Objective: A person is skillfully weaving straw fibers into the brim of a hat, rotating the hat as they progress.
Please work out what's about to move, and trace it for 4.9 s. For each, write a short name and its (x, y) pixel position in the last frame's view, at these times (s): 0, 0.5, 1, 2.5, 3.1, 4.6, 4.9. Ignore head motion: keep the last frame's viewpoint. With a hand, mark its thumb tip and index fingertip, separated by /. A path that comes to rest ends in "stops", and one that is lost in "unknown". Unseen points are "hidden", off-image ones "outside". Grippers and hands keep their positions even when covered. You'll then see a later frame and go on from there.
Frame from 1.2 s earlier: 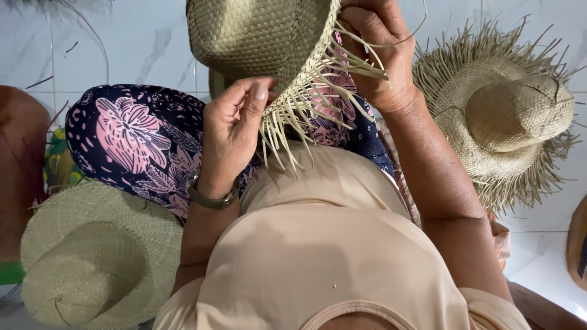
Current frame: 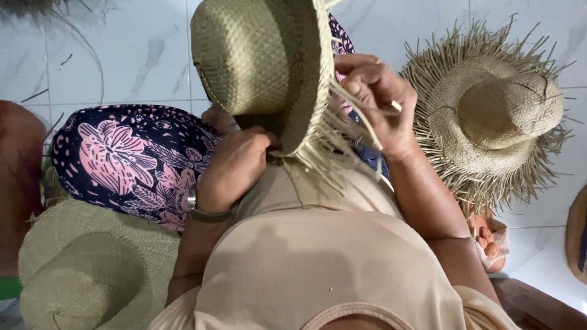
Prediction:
woven straw hat with braided, fringed brim: (271, 66) (273, 55) (268, 53) (268, 51) (271, 53) (267, 53) (265, 51)
left hand: (261, 151)/(270, 146) (307, 107)/(304, 79) (304, 107)/(301, 87) (296, 98)/(296, 94) (301, 107)/(301, 103) (296, 107)/(297, 99) (297, 102)/(297, 97)
right hand: (349, 87)/(349, 90) (330, 115)/(333, 108) (319, 110)/(314, 98) (316, 125)/(324, 127) (320, 111)/(311, 101) (311, 123)/(304, 115) (314, 121)/(307, 120)

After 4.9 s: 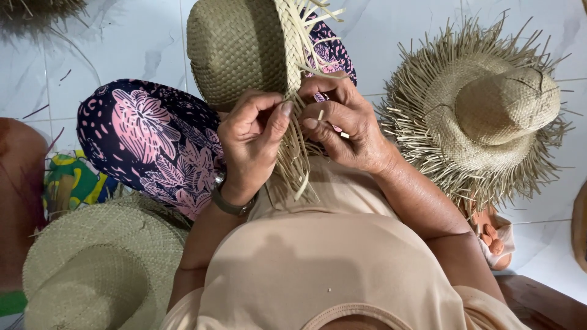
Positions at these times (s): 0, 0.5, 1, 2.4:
left hand: (289, 102)/(289, 98) (288, 110)/(286, 102) (290, 109)/(285, 107) (284, 92)/(276, 101)
right hand: (306, 120)/(300, 120) (302, 131)/(309, 125) (303, 129)/(297, 121) (300, 152)/(304, 129)

